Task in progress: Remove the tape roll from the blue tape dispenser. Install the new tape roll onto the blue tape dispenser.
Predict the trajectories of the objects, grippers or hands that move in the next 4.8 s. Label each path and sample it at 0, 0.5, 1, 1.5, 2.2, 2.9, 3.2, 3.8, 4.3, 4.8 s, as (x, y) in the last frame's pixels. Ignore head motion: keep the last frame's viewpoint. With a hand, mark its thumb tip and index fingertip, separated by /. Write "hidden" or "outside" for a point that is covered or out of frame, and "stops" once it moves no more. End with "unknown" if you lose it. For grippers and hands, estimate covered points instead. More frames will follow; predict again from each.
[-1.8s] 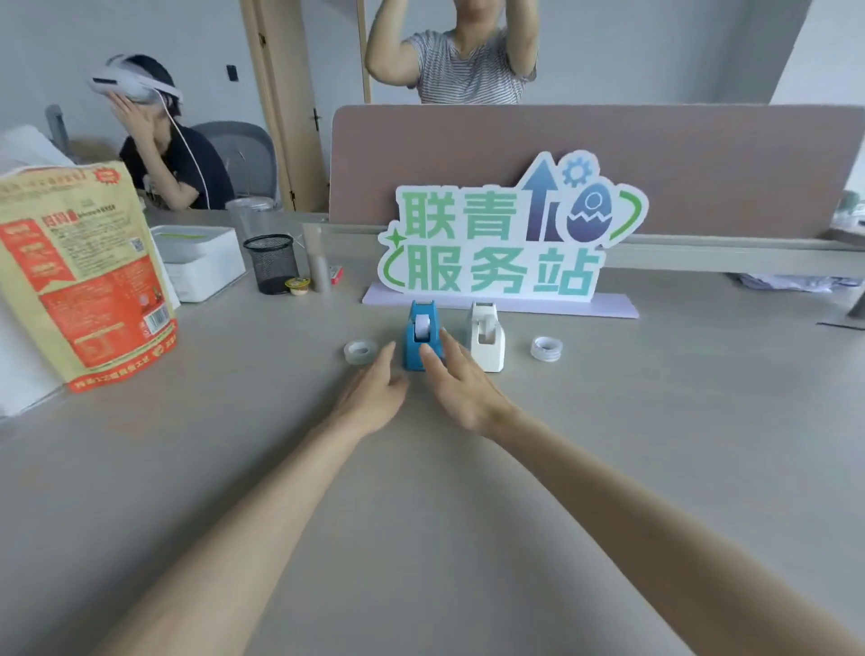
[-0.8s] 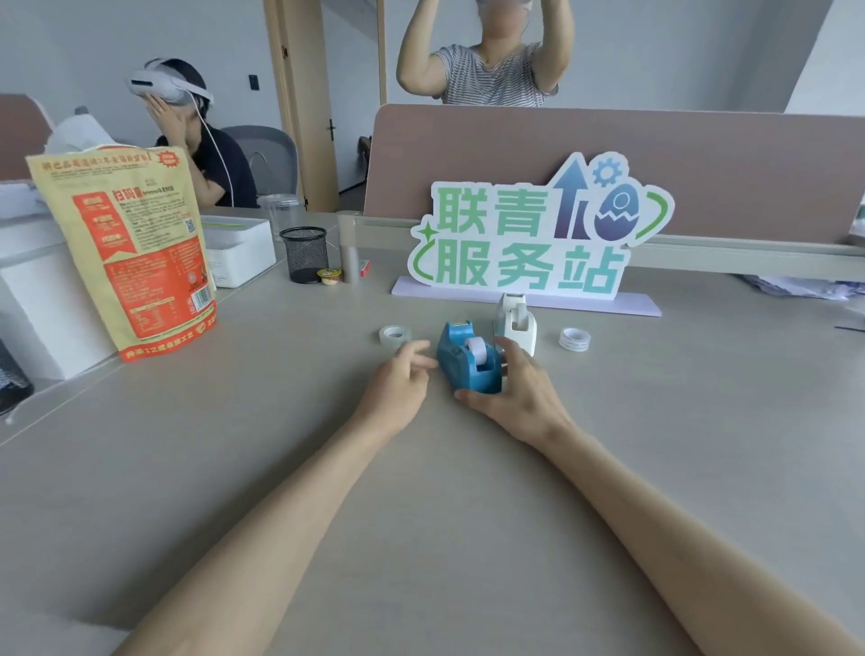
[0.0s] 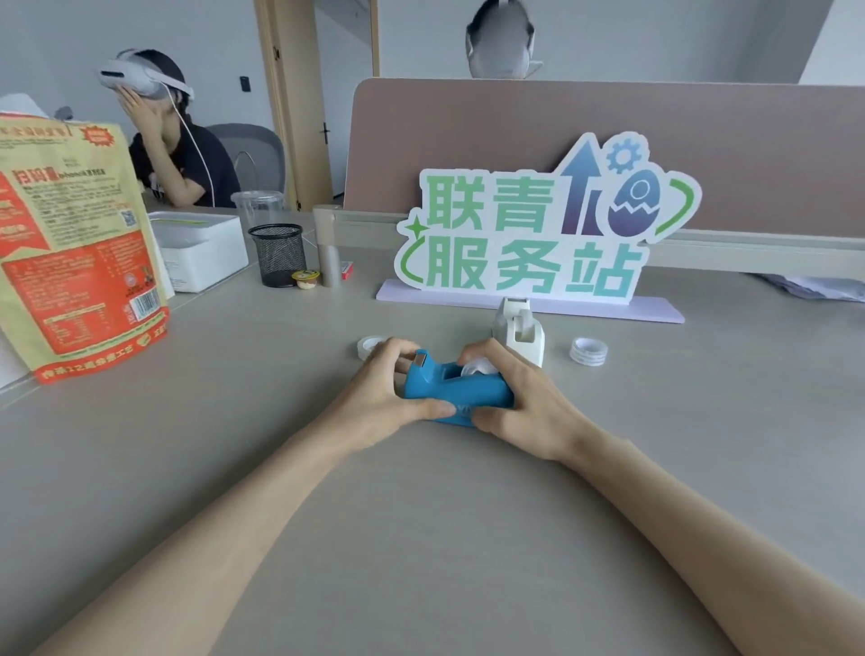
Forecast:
blue tape dispenser: (458, 390) (463, 396) (459, 397) (460, 397) (470, 375) stops
thin translucent tape roll: (477, 368) (478, 368) (475, 367) (479, 367) (481, 412) (497, 400) (489, 414) (485, 423) (474, 425) (474, 425)
clear yellowish tape roll: (370, 348) (370, 348) (370, 348) (370, 348) (370, 348) (370, 348) (370, 348) (375, 362) (380, 374) (422, 321)
white square plastic spindle: hidden hidden hidden hidden (475, 418) (469, 411) (461, 416) (430, 426) stops
left hand: (451, 408)/(428, 356) (453, 408)/(429, 361) (452, 407)/(429, 361) (452, 407)/(427, 361) (489, 450)/(467, 407) (470, 421)/(458, 406) (459, 422)/(446, 411) (412, 379)/(403, 383) (396, 377)/(376, 375) (400, 308)/(418, 344)
right hand: (478, 413)/(463, 374) (481, 363)/(466, 361) (488, 360)/(467, 361) (507, 365)/(476, 369) (495, 402)/(497, 387) (490, 406)/(502, 389) (482, 419)/(487, 409) (492, 410)/(491, 401) (444, 462)/(430, 418) (439, 468)/(413, 413)

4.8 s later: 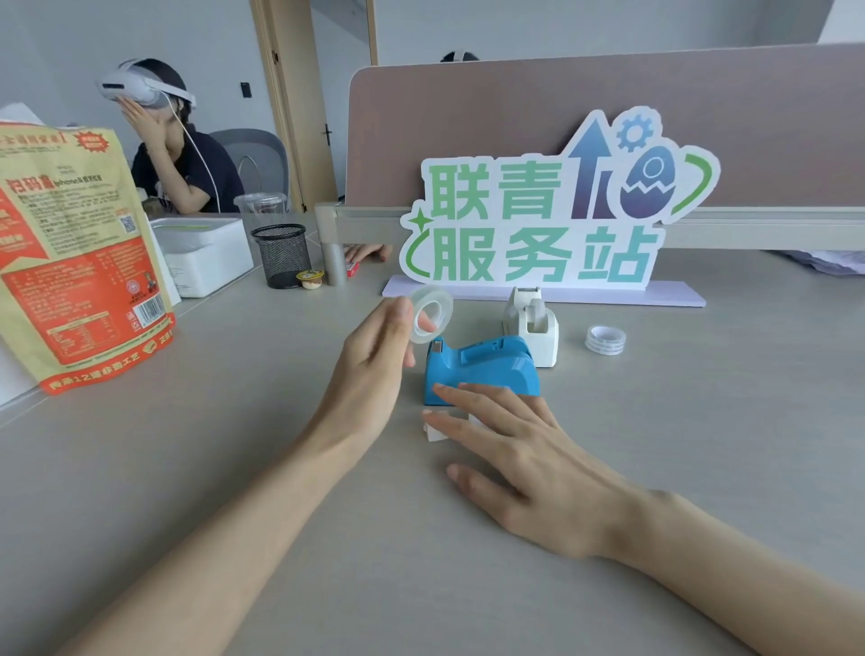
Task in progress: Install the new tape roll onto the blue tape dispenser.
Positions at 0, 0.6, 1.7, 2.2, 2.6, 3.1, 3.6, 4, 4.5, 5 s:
clear yellowish tape roll: (428, 314) (452, 342) (490, 366) (497, 370) (495, 369) (501, 380) (502, 383) (494, 382) (485, 408) (497, 371)
white square plastic spindle: (437, 429) (497, 396) (506, 384) (510, 390) (504, 383) (509, 388) (508, 392) (498, 395) (491, 416) (495, 383)
left hand: (404, 301)/(426, 338) (432, 330)/(458, 362) (485, 370)/(505, 381) (488, 379)/(502, 374) (475, 371)/(500, 372) (491, 385)/(496, 378) (491, 388)/(493, 381) (479, 375)/(494, 366) (475, 365)/(495, 345) (466, 360)/(472, 381)
right hand: (453, 468)/(423, 412) (494, 407)/(491, 382) (503, 392)/(508, 377) (499, 395)/(505, 389) (489, 393)/(499, 351) (492, 398)/(508, 383) (494, 394)/(513, 382) (514, 363)/(509, 388) (495, 401)/(484, 377) (509, 375)/(513, 365)

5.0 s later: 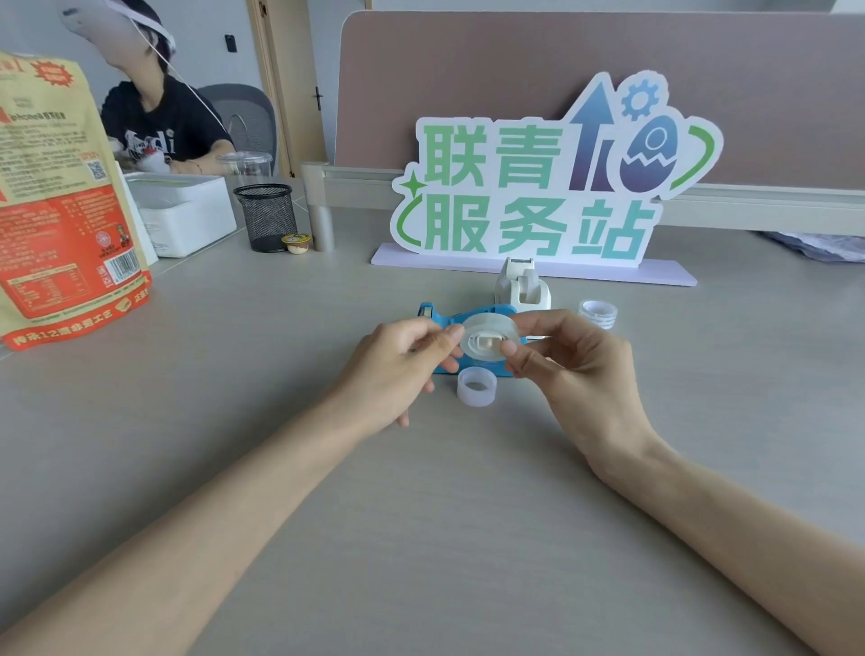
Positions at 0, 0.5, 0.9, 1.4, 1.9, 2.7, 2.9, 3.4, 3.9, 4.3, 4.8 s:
blue tape dispenser: (466, 346) (466, 346) (466, 346) (466, 346) (466, 346) (466, 346) (466, 346) (460, 346) (465, 342) (460, 341) (434, 302)
clear yellowish tape roll: (488, 337) (489, 333) (494, 303) (490, 311) (486, 313) (486, 314) (486, 313) (484, 314) (486, 312) (469, 312) (433, 284)
white square plastic spindle: (487, 344) (488, 342) (494, 311) (490, 317) hidden hidden hidden hidden hidden hidden hidden
left hand: (456, 325)/(461, 347) (450, 327)/(456, 335) (436, 296)/(439, 306) (443, 306)/(442, 319) (438, 304)/(439, 316) (400, 293)/(404, 307) (373, 293)/(375, 308) (398, 331)/(392, 343) (402, 342)/(404, 339) (418, 347)/(419, 333) (433, 317)/(417, 309)
right hand: (500, 341)/(505, 331) (504, 337)/(508, 328) (508, 300)/(504, 285) (513, 306)/(494, 292) (524, 310)/(493, 299) (509, 322)/(497, 277) (507, 321)/(493, 286) (506, 317)/(495, 285) (481, 355)/(491, 297) (485, 346)/(488, 324) (441, 321)/(471, 345)

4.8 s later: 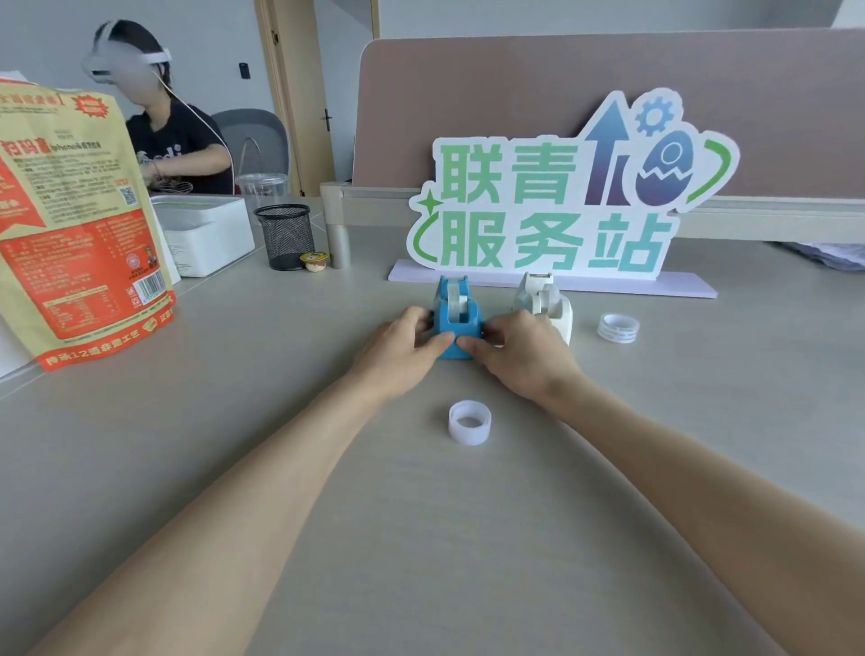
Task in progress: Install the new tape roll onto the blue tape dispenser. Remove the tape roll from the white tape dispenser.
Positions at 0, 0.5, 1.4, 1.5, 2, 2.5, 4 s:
white tape dispenser: (543, 303) (543, 303) (544, 307) (546, 308) (596, 396) (592, 417) (586, 373)
thin translucent tape roll: (469, 422) (469, 422) (414, 315) (420, 318) stops
translucent white tape roll: (549, 298) (549, 298) (577, 335) (581, 340) (605, 370) (594, 387) (582, 427)
left hand: (456, 333)/(438, 325) (483, 391)/(469, 370) (416, 327)/(395, 303) (415, 337)/(388, 305) (516, 402)/(508, 339) (544, 423)/(536, 357) (535, 378)/(525, 351)
right hand: (462, 337)/(493, 361) (498, 372)/(495, 344) (519, 331)/(569, 263) (527, 327)/(570, 276) (595, 434)/(592, 361) (582, 429)/(556, 372) (583, 402)/(579, 397)

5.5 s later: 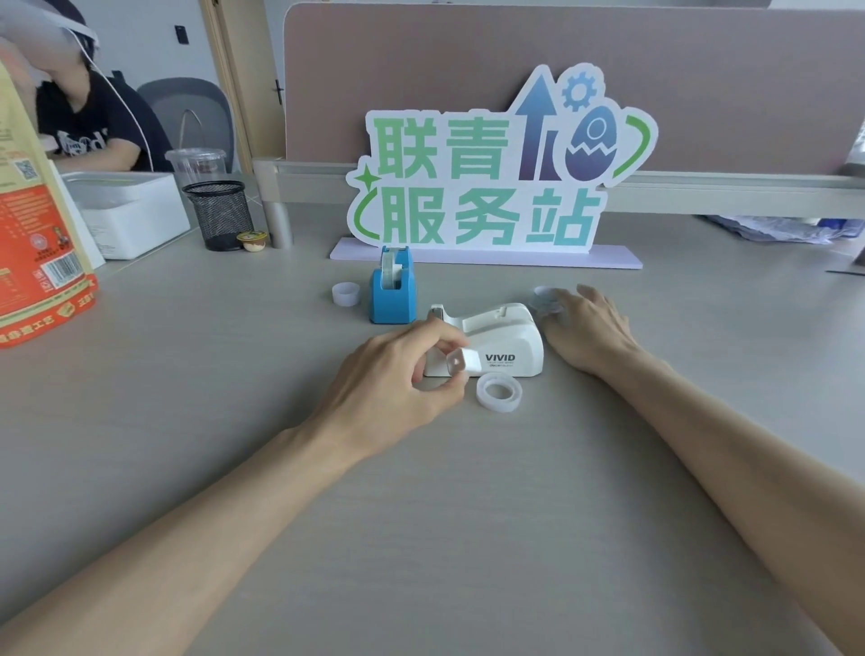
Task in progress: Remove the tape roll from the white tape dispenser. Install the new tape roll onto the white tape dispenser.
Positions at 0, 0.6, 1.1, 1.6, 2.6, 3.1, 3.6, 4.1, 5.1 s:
striped white tape roll: (547, 299) (539, 329) (510, 345) (497, 354) (486, 367) (503, 350) (502, 362) (507, 339) (512, 304)
white square plastic spindle: (464, 361) (502, 354) (490, 344) (493, 357) (484, 373) (511, 352) (508, 360) (508, 348) (513, 311)
left hand: (465, 373)/(465, 350) (501, 371)/(504, 349) (494, 357)/(487, 339) (516, 371)/(489, 311) (494, 344)/(497, 324) (504, 373)/(499, 322) (475, 338)/(487, 334) (444, 319)/(447, 325) (457, 309)/(457, 319)
right hand: (549, 319)/(545, 288) (541, 335)/(526, 341) (521, 366)/(501, 355) (513, 367)/(501, 350) (497, 381)/(483, 358) (517, 361)/(492, 359) (520, 361)/(486, 355) (517, 344)/(521, 326) (520, 303)/(509, 290)

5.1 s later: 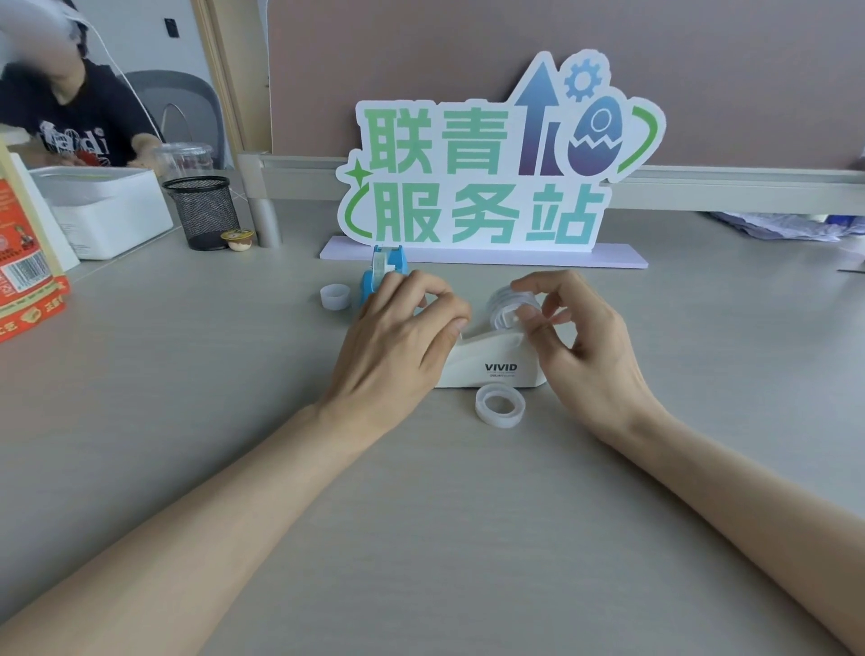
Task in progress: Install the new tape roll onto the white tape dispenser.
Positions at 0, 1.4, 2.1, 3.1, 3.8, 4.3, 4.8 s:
white tape dispenser: (488, 358) (488, 358) (488, 358) (474, 335) (477, 333) (476, 291) (480, 292)
striped white tape roll: (514, 310) (502, 320) (502, 320) (503, 313) (481, 314) (477, 274) (483, 272)
left hand: (454, 315)/(454, 325) (431, 306)/(439, 314) (340, 327)/(382, 330) (387, 346)/(411, 344) (472, 346)/(457, 326) (465, 291)/(443, 323) (404, 352)/(422, 336)
right hand: (523, 308)/(511, 294) (544, 311)/(527, 301) (542, 310)/(529, 294) (480, 362)/(505, 279) (489, 361)/(485, 300) (491, 319)/(498, 299) (474, 428)/(478, 365)

